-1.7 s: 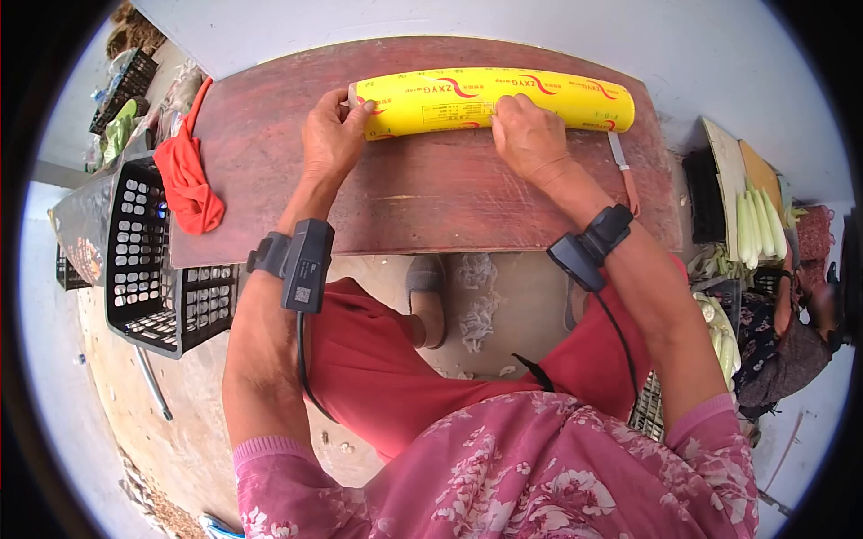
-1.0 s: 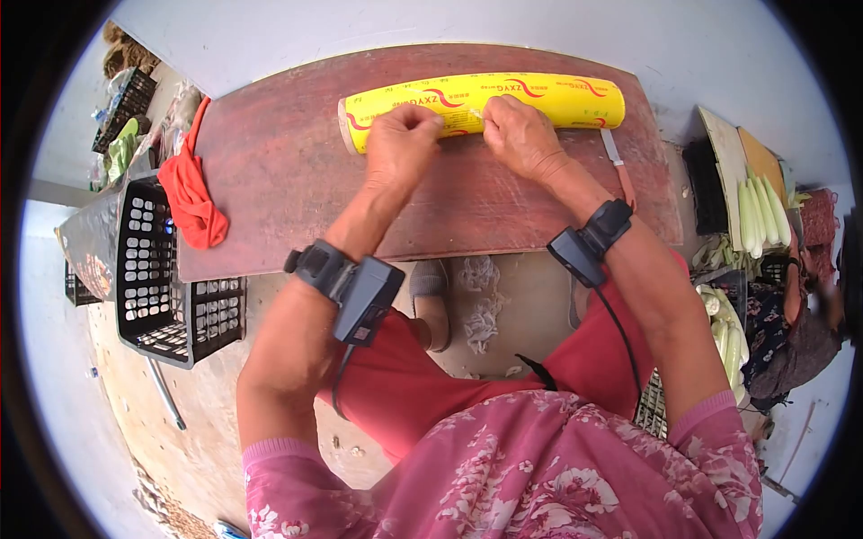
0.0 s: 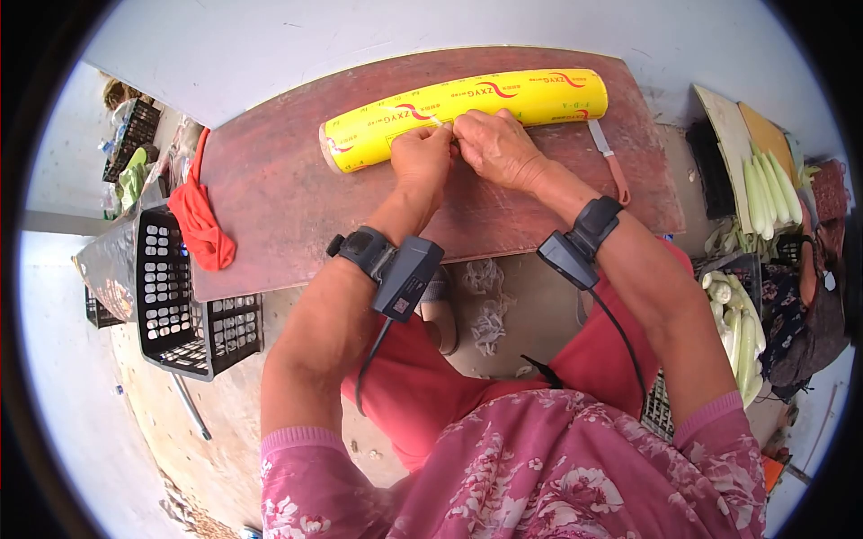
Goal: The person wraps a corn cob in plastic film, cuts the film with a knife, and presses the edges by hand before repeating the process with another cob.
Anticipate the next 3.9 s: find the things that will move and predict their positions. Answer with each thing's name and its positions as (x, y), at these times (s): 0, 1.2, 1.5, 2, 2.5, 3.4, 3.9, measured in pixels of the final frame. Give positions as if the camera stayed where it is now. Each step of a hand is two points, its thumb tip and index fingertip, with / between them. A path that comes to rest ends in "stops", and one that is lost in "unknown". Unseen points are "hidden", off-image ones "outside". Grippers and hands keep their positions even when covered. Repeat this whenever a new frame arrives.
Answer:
left hand: (450, 128)/(454, 140) (445, 136)/(448, 144) (434, 137)/(436, 142) (430, 118)/(432, 133) (419, 139)/(416, 148) (427, 145)/(414, 148) (426, 147)/(428, 150)
right hand: (464, 141)/(467, 136) (458, 135)/(459, 132) (456, 131)/(452, 126) (456, 138)/(450, 134) (454, 145)/(448, 144) (451, 144)/(443, 146) (400, 144)/(412, 139)

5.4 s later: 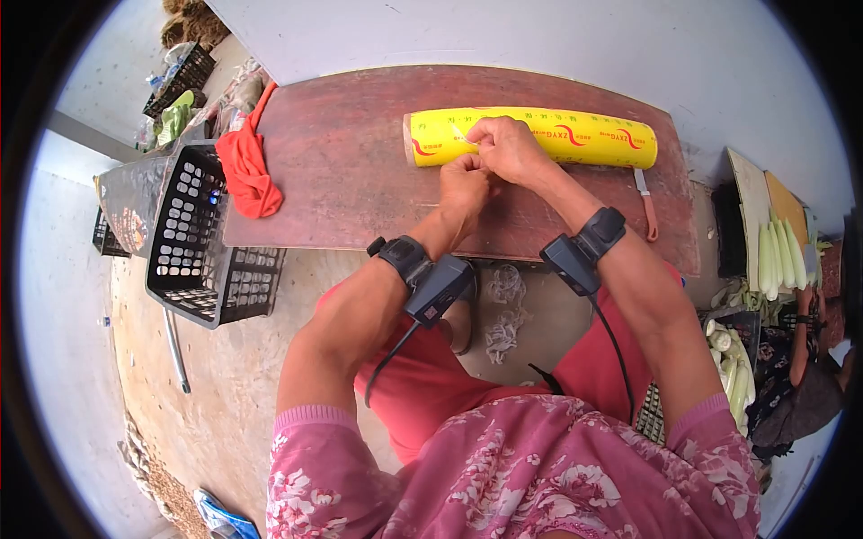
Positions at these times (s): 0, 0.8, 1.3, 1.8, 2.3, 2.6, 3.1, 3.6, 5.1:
left hand: (498, 167)/(495, 166) (451, 138)/(439, 155) (442, 148)/(435, 155) (451, 144)/(430, 151) (444, 147)/(426, 141) (449, 144)/(429, 129) (433, 147)/(422, 147) (427, 168)/(427, 171) (425, 181)/(425, 191)
right hand: (483, 142)/(472, 139) (478, 156)/(464, 156) (482, 155)/(465, 156) (479, 162)/(461, 161) (486, 168)/(463, 168) (486, 166)/(464, 166) (482, 170)/(465, 169) (472, 179)/(449, 154) (477, 180)/(463, 166)

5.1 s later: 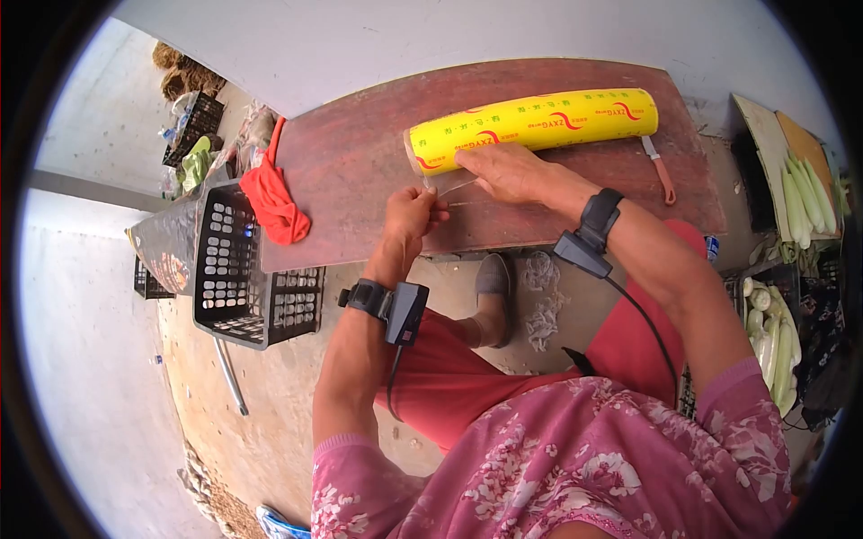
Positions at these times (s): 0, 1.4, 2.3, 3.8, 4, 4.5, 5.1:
yellow roll of plastic film: (531, 123) (525, 103) (524, 102) (520, 88) stops
left hand: (434, 186)/(436, 195) (432, 195)/(431, 205) (425, 188)/(425, 197) (397, 124)/(405, 124) (395, 130)/(404, 129) (396, 126)/(403, 126) (394, 125)/(400, 123)
right hand: (481, 176)/(465, 165) (537, 138)/(521, 121) (522, 136)/(521, 129) (494, 109)/(498, 83) (494, 110)/(496, 86) (491, 101)/(494, 101) (499, 99)/(508, 95)

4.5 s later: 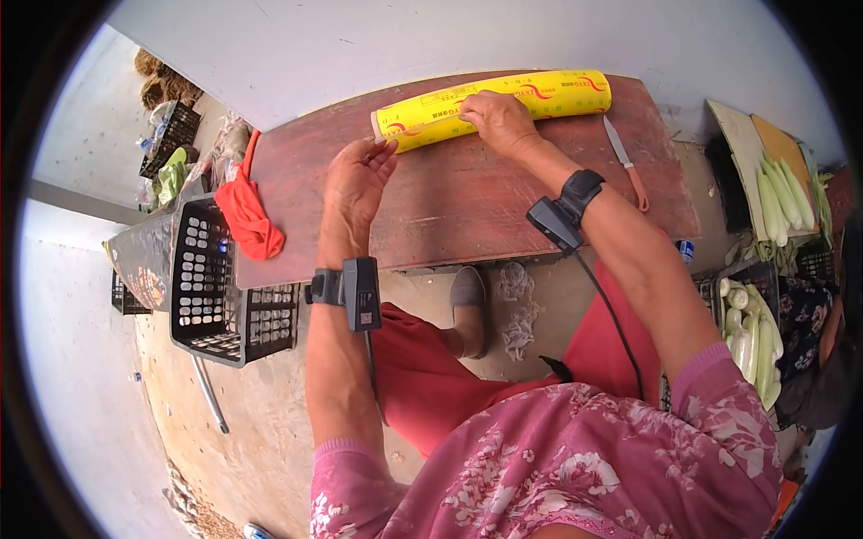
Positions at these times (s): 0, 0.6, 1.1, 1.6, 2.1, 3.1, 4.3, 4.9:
yellow roll of plastic film: (492, 102) (492, 101) (491, 102) (499, 108) (498, 110) (502, 117) (493, 121) (494, 122)
left hand: (369, 139)/(376, 139) (367, 138)/(373, 136) (363, 132)/(371, 133) (399, 185)/(403, 187) (414, 206)/(413, 210) (416, 222)/(418, 214) (415, 223)/(413, 218) (413, 226)/(413, 223)
right hand: (464, 113)/(467, 113) (472, 111)/(481, 107) (506, 92)/(508, 90) (481, 105)/(481, 128) (482, 130)/(486, 135) (507, 168)/(512, 169) (510, 173)/(509, 170) (527, 177)/(528, 175)

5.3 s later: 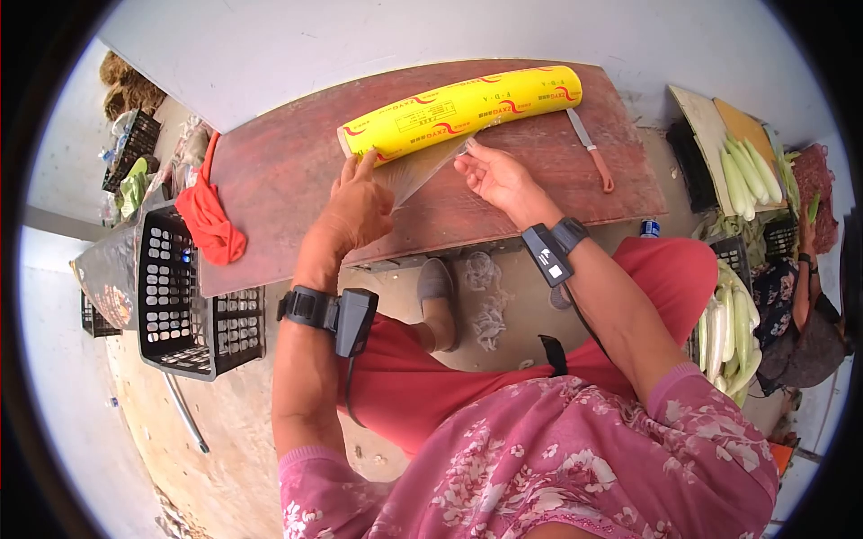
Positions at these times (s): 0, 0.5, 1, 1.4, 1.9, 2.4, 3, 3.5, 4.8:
right hand: (468, 145)/(467, 148) (472, 160)/(478, 162) (480, 167)/(486, 169) (485, 177)/(484, 174) (482, 168)/(482, 168) (486, 176)/(491, 170) (492, 180)/(496, 173) (493, 187)/(493, 185) (500, 211)/(499, 207)

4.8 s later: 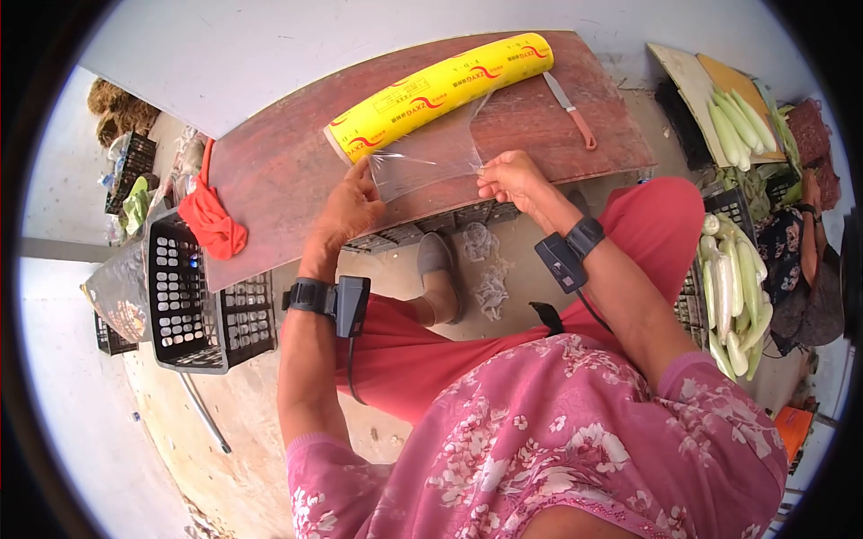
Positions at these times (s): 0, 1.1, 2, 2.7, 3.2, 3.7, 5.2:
yellow roll of plastic film: (438, 90) (445, 96) (458, 114) stops
left hand: (376, 203)/(374, 202) (377, 219)/(376, 212) (387, 240)/(386, 242) (394, 237)/(399, 241) (397, 227)/(402, 231) (387, 226)/(389, 229) (366, 224)/(370, 224)

